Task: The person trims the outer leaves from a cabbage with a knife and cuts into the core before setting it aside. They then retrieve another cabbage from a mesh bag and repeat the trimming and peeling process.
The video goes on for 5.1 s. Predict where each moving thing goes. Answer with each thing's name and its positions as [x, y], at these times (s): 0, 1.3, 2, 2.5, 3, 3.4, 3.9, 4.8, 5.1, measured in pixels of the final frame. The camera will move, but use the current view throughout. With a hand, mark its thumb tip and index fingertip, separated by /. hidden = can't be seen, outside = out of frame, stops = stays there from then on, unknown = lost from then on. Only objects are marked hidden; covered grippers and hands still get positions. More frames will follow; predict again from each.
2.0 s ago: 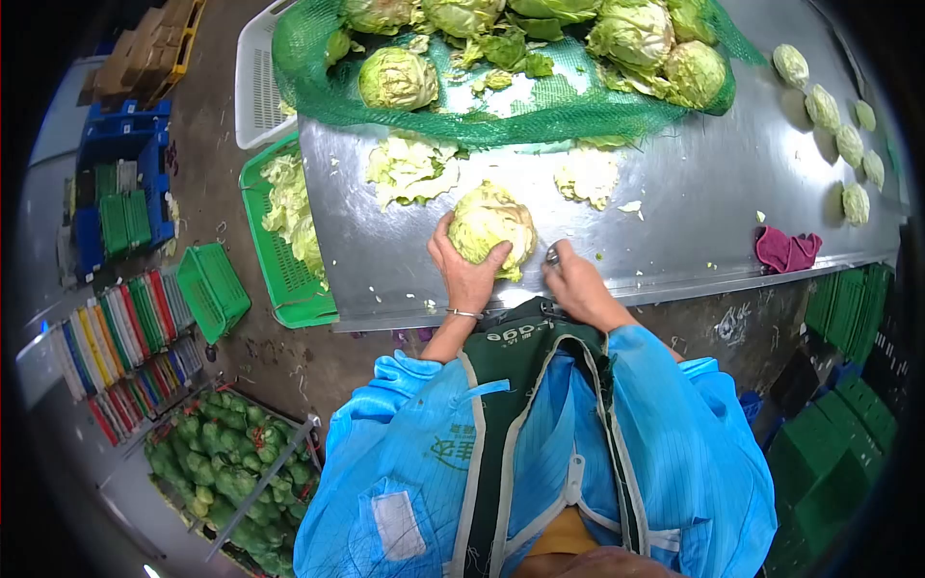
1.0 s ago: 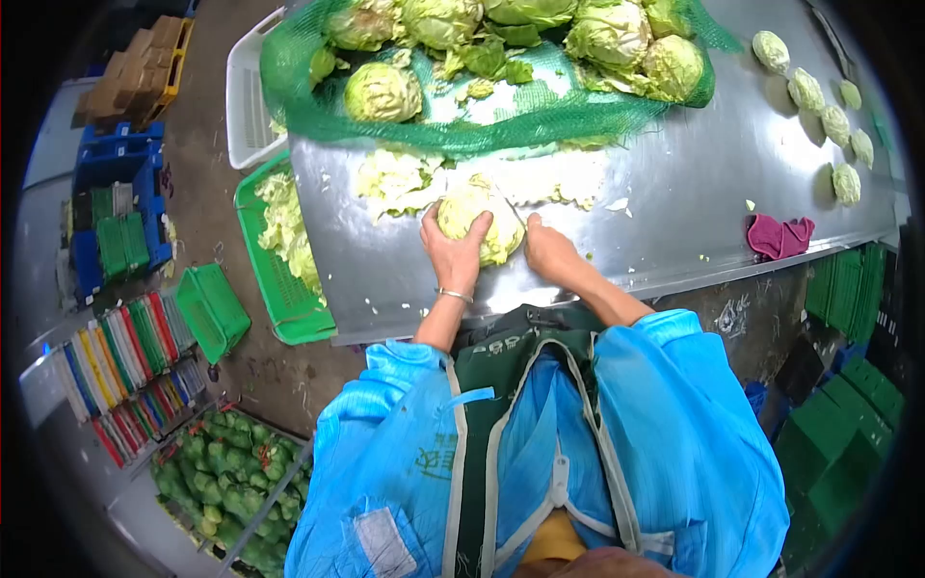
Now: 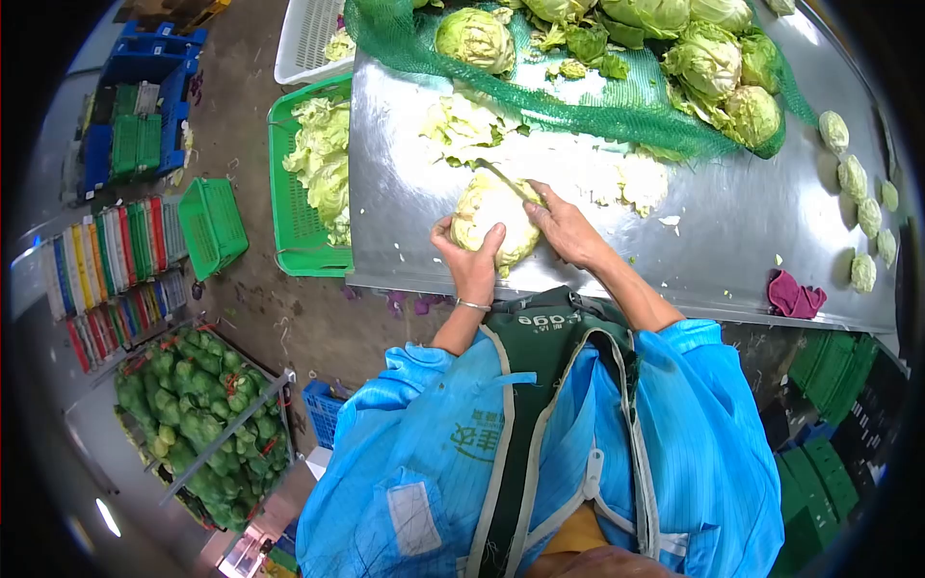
pale green cabbage: [496, 218] [496, 223] [480, 228] [501, 220] [492, 218] [482, 219] [496, 217] [508, 213] [516, 210]
curved knife with wooden handle: [517, 189] [500, 207] [593, 171] [534, 169] [496, 200] [547, 160] [503, 186] [536, 203] [549, 179]
left hand: [499, 228]/[453, 219] [509, 233]/[461, 199] [485, 233]/[446, 209] [505, 235]/[456, 200] [510, 230]/[459, 192] [487, 238]/[452, 195] [516, 241]/[465, 184] [536, 235]/[469, 190] [543, 239]/[482, 184]
right hand: [528, 205]/[532, 185] [522, 221]/[518, 181] [596, 185]/[600, 163] [540, 180]/[541, 169] [516, 208]/[508, 177] [559, 179]/[558, 176] [522, 198]/[513, 167] [539, 214]/[540, 172] [548, 180]/[551, 167]

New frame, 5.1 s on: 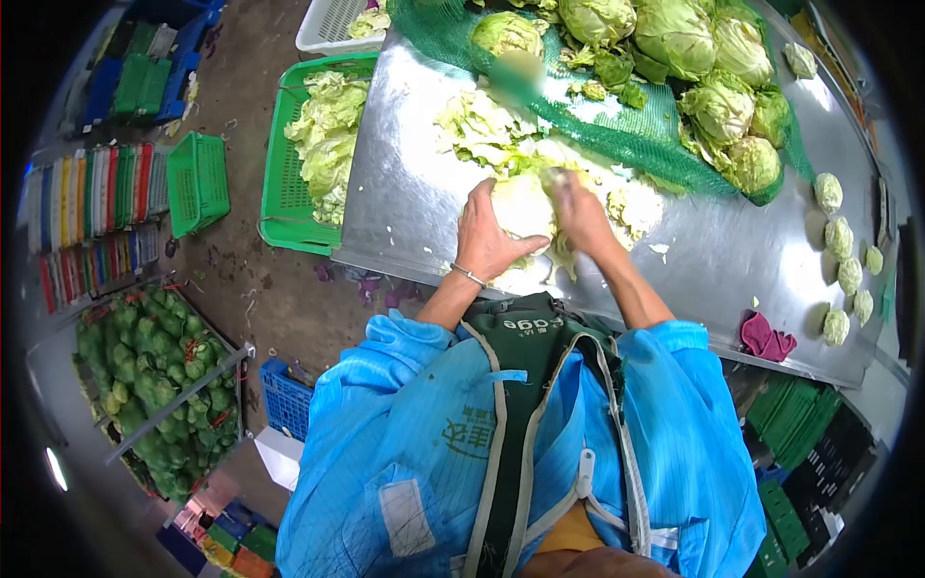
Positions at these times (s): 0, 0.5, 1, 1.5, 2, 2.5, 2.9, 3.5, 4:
pale green cabbage: [520, 211] [510, 226] [526, 223] [520, 240] [509, 233] [502, 229] [500, 224] [481, 199] [520, 214]
curved knife with wooden handle: [555, 188] [553, 183] [551, 177] [549, 185] [545, 201] [572, 183] [544, 191] [587, 165] [576, 172]
left hand: [541, 243]/[491, 180] [533, 252]/[478, 199] [540, 256]/[498, 190] [527, 274]/[505, 205] [518, 269]/[491, 198] [513, 253]/[490, 200] [517, 236]/[483, 190] [432, 184]/[472, 176] [482, 191]/[521, 200]
right hand: [556, 188]/[558, 177] [587, 215]/[603, 189] [559, 196]/[563, 188] [539, 203]/[551, 190] [530, 243]/[534, 216] [561, 208]/[568, 196] [525, 217]/[538, 191] [553, 196]/[576, 156] [547, 206]/[564, 182]

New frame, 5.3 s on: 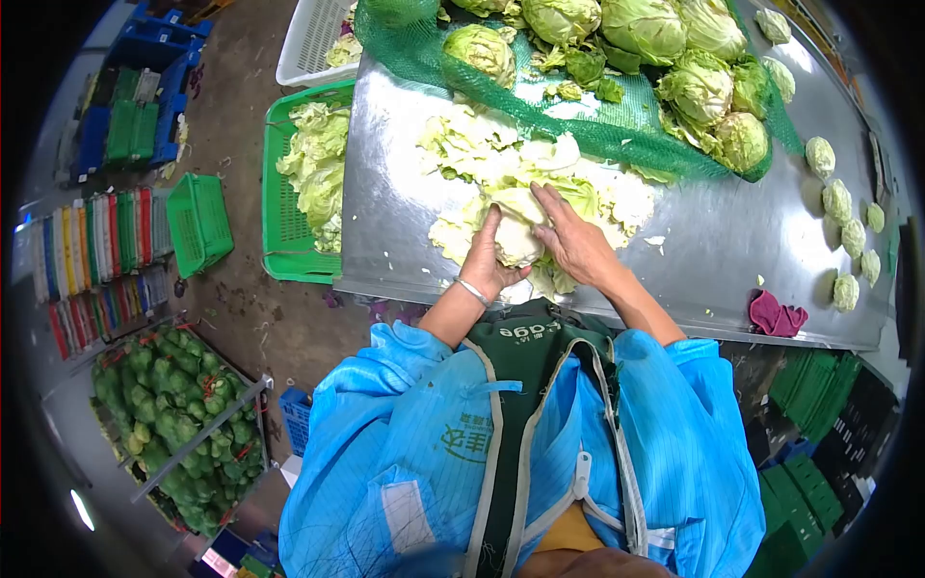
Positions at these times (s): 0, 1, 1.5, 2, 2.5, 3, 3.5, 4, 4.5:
pale green cabbage: [517, 228] [523, 237] [518, 213] [507, 210] [509, 222] [502, 214] [511, 208] stops
curved knife with wooden handle: [523, 217] [547, 191] [559, 178] [576, 181] [593, 165] [599, 158] [573, 165] [561, 180] [587, 189]
left hand: [492, 203]/[514, 215] [529, 262]/[492, 205] [470, 214]/[501, 197] [452, 201]/[496, 193] [456, 206]/[490, 199] [437, 203]/[494, 193] [440, 193]/[498, 185] [514, 229]/[479, 173] [503, 222]/[480, 178]
right hand: [538, 229]/[539, 188] [541, 226]/[549, 191] [548, 215]/[542, 188] [550, 212]/[555, 174] [570, 195]/[573, 173] [573, 195]/[571, 195] [547, 212]/[544, 183] [546, 207]/[548, 181] [553, 206]/[559, 178]

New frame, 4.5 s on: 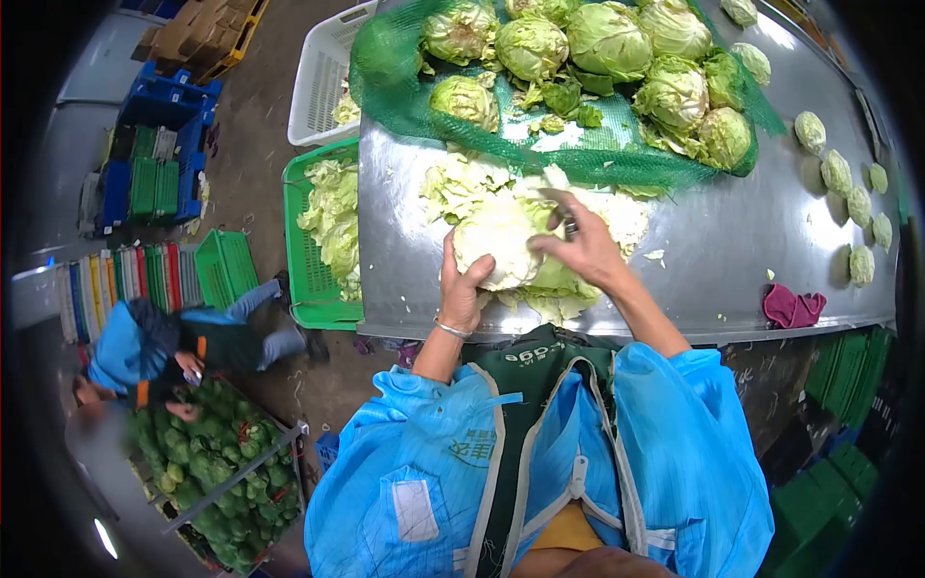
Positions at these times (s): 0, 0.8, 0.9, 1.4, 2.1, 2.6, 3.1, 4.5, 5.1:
pale green cabbage: [496, 246] [492, 256] [485, 251] [503, 255] [550, 250] [739, 218] [829, 192] stops
curved knife with wooden handle: [567, 217] [563, 198] [570, 187] [543, 195] [671, 220] [752, 321] hidden [634, 204] [610, 297]
green cabbage with brown patches: [724, 137] [724, 137] [724, 137] [724, 137] [724, 137] [724, 137] [728, 146] [560, 223] [562, 251]
pile of loose cabbage leaves: [509, 198] [509, 198] [509, 198] [509, 198] [509, 198] [509, 198] [492, 225] [418, 216] [418, 216]
left hand: [490, 258]/[472, 221] [451, 260]/[474, 234] [437, 256]/[474, 229] [444, 245]/[499, 241] [530, 224]/[576, 240] [748, 232]/[732, 224] [541, 288]/[542, 243] [580, 247]/[540, 185] [585, 272]/[548, 219]
right hand: [537, 238]/[541, 211] [551, 224]/[553, 220] [556, 224]/[558, 216] [527, 223]/[520, 218] [646, 237]/[640, 242] [742, 306]/[733, 307] [726, 125]/[737, 114] [615, 220]/[603, 211] [599, 302]/[613, 300]

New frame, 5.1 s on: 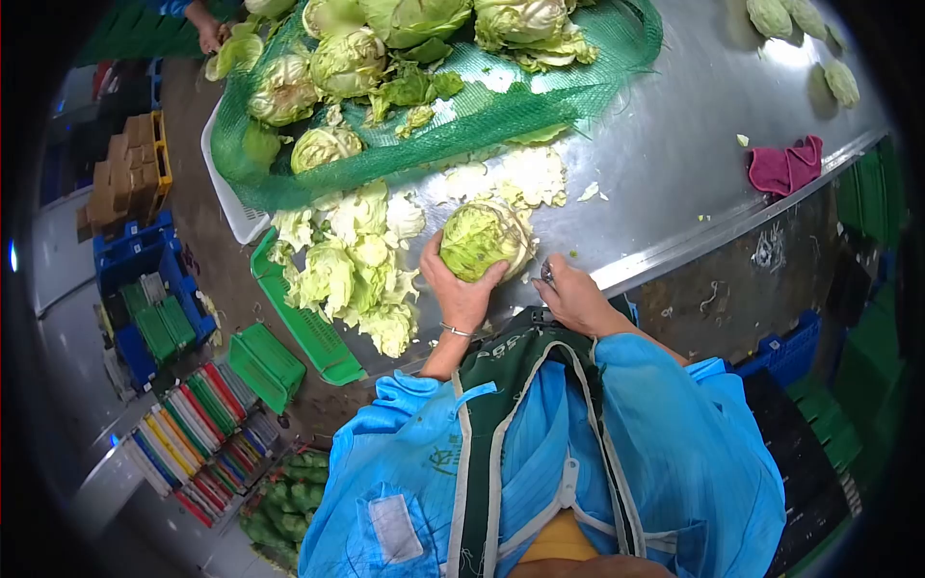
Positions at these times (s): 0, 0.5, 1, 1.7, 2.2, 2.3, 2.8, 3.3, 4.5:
curved knife with wooden handle: [546, 272] [512, 218] [482, 230] [458, 197] [440, 223] [429, 226] [407, 262] [417, 232] [430, 229]
green cabbage with brown patches: [484, 241] [477, 235] [446, 265] [448, 269] [440, 267] [438, 263] [441, 266] [448, 270] [444, 264]
left hand: [504, 263]/[440, 232] [484, 244]/[429, 219] [437, 285]/[402, 272] [428, 293]/[398, 263] [435, 299]/[391, 278] [435, 296]/[388, 274] [442, 302]/[392, 270] [438, 294]/[396, 277] [421, 298]/[398, 275]
right hand: [536, 284]/[552, 273] [526, 236]/[526, 221] [484, 264]/[486, 234] [463, 209]/[468, 192] [443, 230]/[448, 209] [444, 236]/[456, 217] [416, 268]/[410, 230] [422, 245]/[422, 223] [433, 243]/[432, 213]

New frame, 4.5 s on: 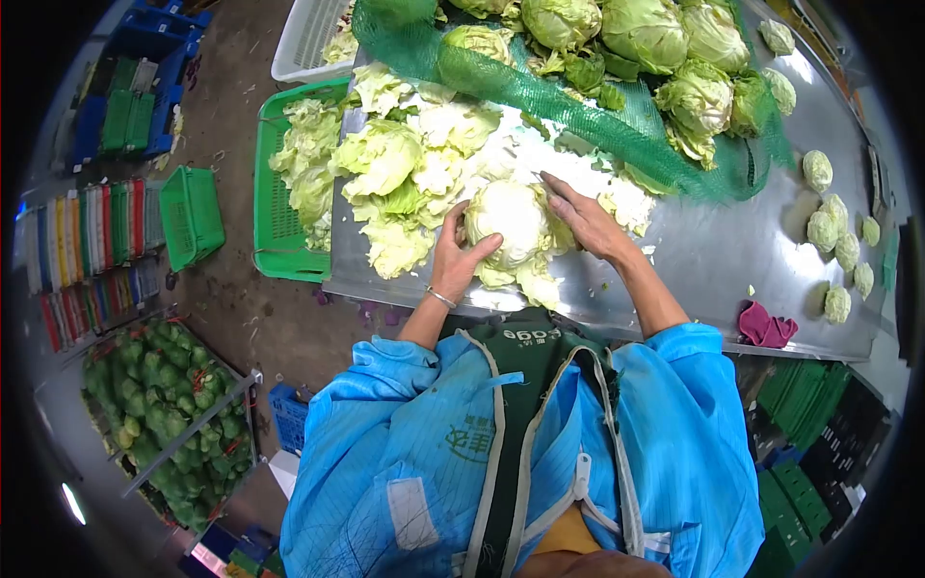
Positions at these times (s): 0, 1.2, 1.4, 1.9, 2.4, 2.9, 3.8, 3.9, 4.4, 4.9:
curved knife with wooden handle: [545, 188] [500, 202] [511, 180] [554, 210] [499, 203] [513, 185] [497, 233] [496, 233] [533, 155] [511, 226]
green cabbage with brown patches: [506, 224] [501, 227] [503, 216] [476, 225] [491, 238] [487, 239] [488, 236] [486, 232] stops
left hand: [502, 237]/[471, 204] [521, 253]/[467, 198] [521, 240]/[473, 184] [486, 247]/[432, 203] [495, 270]/[467, 199] [496, 278]/[457, 207] [508, 263]/[449, 220] [503, 257]/[451, 215] [490, 254]/[440, 204] [510, 257]/[456, 196]
right hand: [550, 201]/[548, 177] [518, 219]/[519, 185] [523, 193]/[526, 178] [564, 225]/[564, 216] [512, 221]/[506, 186] [512, 199]/[524, 185] [517, 247]/[514, 204] [516, 244]/[512, 201] [536, 165]/[538, 159] [523, 234]/[521, 186]

